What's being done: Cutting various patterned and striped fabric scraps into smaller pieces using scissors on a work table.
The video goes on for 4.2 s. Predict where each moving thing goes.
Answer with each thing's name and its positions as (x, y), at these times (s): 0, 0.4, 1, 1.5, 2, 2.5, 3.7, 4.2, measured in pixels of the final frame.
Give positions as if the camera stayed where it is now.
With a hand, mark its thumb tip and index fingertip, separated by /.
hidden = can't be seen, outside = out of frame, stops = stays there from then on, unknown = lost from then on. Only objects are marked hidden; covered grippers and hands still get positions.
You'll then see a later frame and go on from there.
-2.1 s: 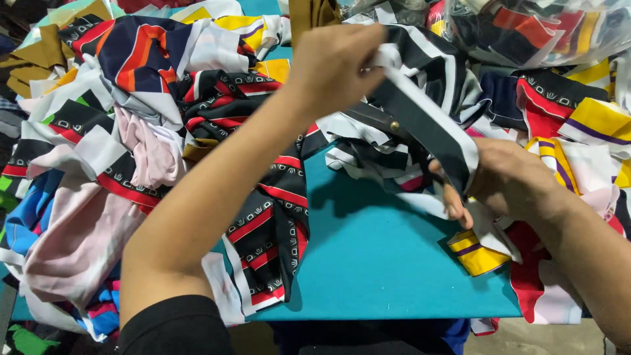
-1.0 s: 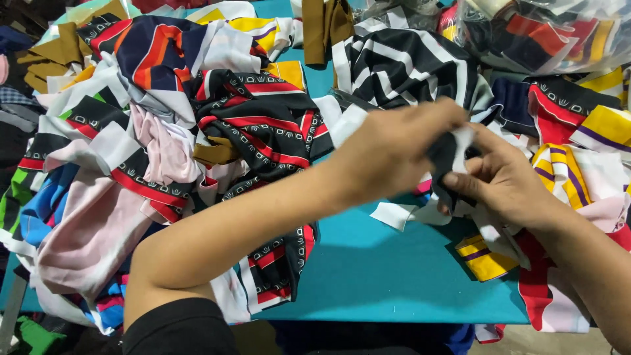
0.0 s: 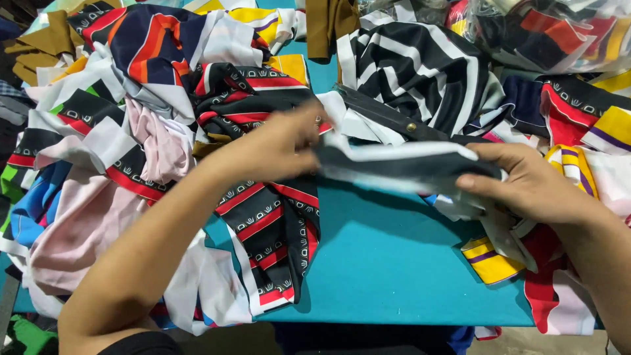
black strip with white edging: (404, 166) (422, 192) (398, 212) (392, 209) (393, 209) (392, 209) (394, 207) (371, 203)
left hand: (322, 166)/(314, 164) (419, 195)/(428, 152) (379, 207)/(388, 205) (379, 202)/(389, 203) (380, 203)/(385, 206) (381, 202)/(392, 197) (400, 228)/(404, 186) (358, 202)/(364, 183)
right hand: (461, 184)/(441, 163) (440, 210)/(463, 205) (500, 182)/(544, 111) (492, 182)/(464, 175) (475, 215)/(504, 160) (470, 200)/(445, 179) (410, 214)/(407, 219) (416, 209)/(408, 197)

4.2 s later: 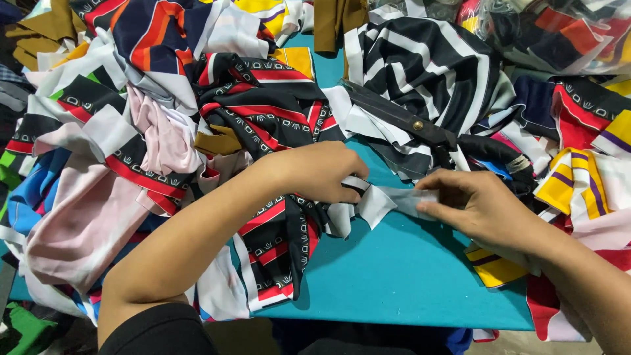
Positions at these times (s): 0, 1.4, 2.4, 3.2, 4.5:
black strip with white edging: (373, 202) (409, 188) (410, 185) (439, 135) (431, 155)
left hand: (359, 201)/(366, 182) (421, 185)/(428, 180) (424, 200)/(420, 171) (316, 155)/(321, 158) (334, 196)/(315, 195)
right hand: (418, 209)/(411, 197) (436, 178)/(425, 171) (449, 187)/(442, 177) (557, 102)/(555, 102) (526, 118)/(519, 113)

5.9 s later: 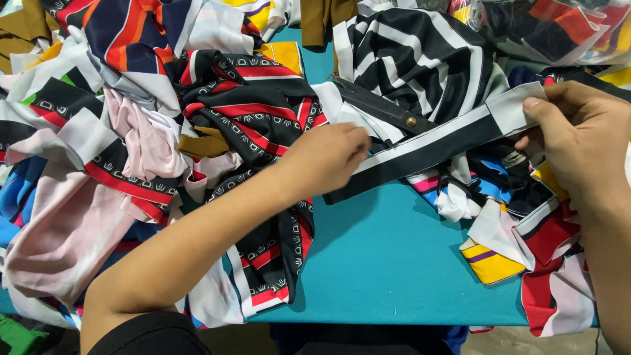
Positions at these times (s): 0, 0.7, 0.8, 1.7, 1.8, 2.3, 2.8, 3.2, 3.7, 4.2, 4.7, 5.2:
black strip with white edging: (432, 146) (376, 170) (358, 174) (375, 171) (376, 171) (389, 179) (382, 185) (384, 187) (366, 188) (377, 195) (377, 190) (391, 187)
left hand: (362, 154)/(362, 155) (371, 122)/(370, 141) (363, 115)/(361, 137) (350, 180)/(350, 172) (347, 178)/(347, 173) (366, 191)/(364, 196) (384, 165)/(362, 184) (372, 183)/(377, 176) (358, 178)/(354, 194) (359, 193)/(373, 187) (373, 172)/(380, 171) (373, 196)/(383, 188)
right hand: (528, 101)/(524, 103) (412, 143)/(403, 138) (388, 152)/(377, 147) (403, 163)/(419, 158) (404, 162)/(418, 162) (410, 169)/(421, 163) (400, 172)/(417, 163) (404, 174)/(417, 172) (367, 201)/(369, 195) (388, 190)/(393, 178) (386, 183)/(390, 168) (400, 178)/(404, 161)

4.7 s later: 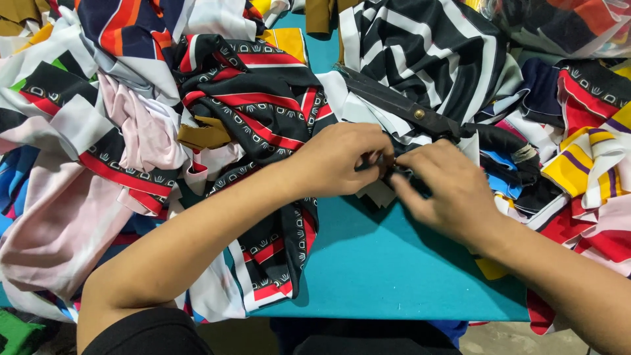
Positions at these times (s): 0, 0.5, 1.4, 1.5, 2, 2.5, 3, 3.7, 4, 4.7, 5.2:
black strip with white edging: (383, 185) (396, 182) (396, 195) (394, 195) (396, 198) (391, 201) (396, 200) (388, 205) (385, 203) (403, 159) (402, 167)
left hand: (378, 166)/(386, 166) (378, 191)/(388, 183) (393, 172)/(398, 171) (396, 160)/(396, 155) (393, 185)/(388, 184) (398, 171)/(386, 175) (384, 204)/(371, 207) (390, 177)/(386, 167) (379, 181)/(402, 148) (393, 166)/(406, 148) (390, 176)/(398, 159)
right hand: (392, 178)/(396, 163) (406, 173)/(410, 156) (418, 154)/(422, 145) (410, 174)/(413, 157) (418, 166)/(427, 158) (401, 189)/(415, 183) (404, 193)/(419, 174) (394, 200)/(415, 192) (390, 211)/(397, 197) (404, 171)/(406, 148) (407, 178)/(403, 152)

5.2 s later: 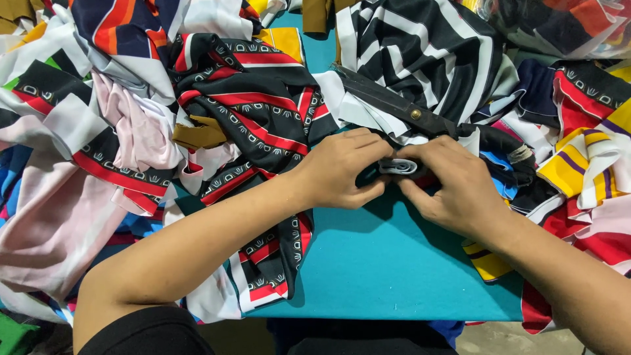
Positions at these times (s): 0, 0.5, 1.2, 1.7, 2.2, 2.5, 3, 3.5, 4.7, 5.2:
large black scissors: (415, 114) (415, 114) (415, 114) (415, 114) (415, 114) (415, 114) (415, 114) (415, 114) (467, 116) (477, 117)
black and white striped cloth: (421, 55) (421, 55) (421, 55) (421, 55) (421, 55) (421, 55) (421, 55) (421, 55) (419, 79) (408, 90)
left hand: (385, 176)/(393, 159) (389, 181)/(386, 153) (382, 175)/(399, 123) (388, 169)/(391, 164) (387, 169)/(392, 165) (388, 175)/(394, 166) (383, 153)/(388, 145) (382, 148)/(393, 116) (354, 120)/(355, 106) (335, 77)/(317, 65)
right hand: (402, 178)/(398, 152) (392, 178)/(389, 138) (400, 173)/(398, 155) (586, 108)/(594, 77) unknown

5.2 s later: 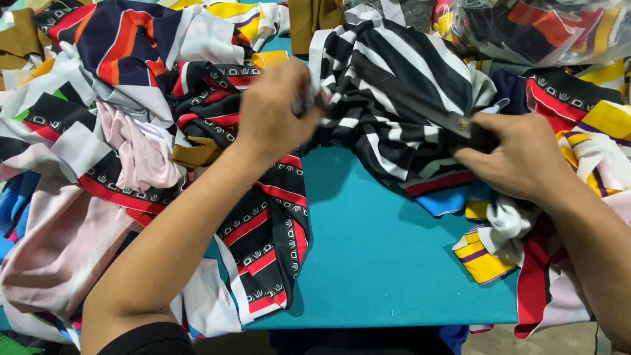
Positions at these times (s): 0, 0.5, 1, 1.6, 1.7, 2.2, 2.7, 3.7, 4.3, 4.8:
large black scissors: (461, 125) (501, 120) (524, 114) (477, 119) (482, 118) (456, 129) (497, 106) (462, 135) (535, 110) (466, 122)
black and white striped cloth: (394, 104) (408, 109) (421, 118) (388, 119) (386, 113) (373, 100) (386, 93) (376, 85) (396, 118) (387, 117)
left hand: (325, 96)/(307, 86) (323, 112)/(342, 101) (373, 80)/(343, 79) (389, 40)/(375, 50) (384, 39)/(367, 36) (379, 204)/(348, 189) (385, 152)/(389, 149) (362, 125)/(369, 136) (364, 145)/(364, 104) (345, 83)/(360, 68)
right hand: (458, 150)/(464, 141) (481, 153)/(497, 166) (511, 150)/(494, 145) (460, 144)/(467, 156) (463, 141)/(470, 150) (446, 154)/(454, 142) (474, 134)/(486, 122) (451, 162)/(440, 151) (491, 118)/(517, 131) (450, 146)/(463, 129)

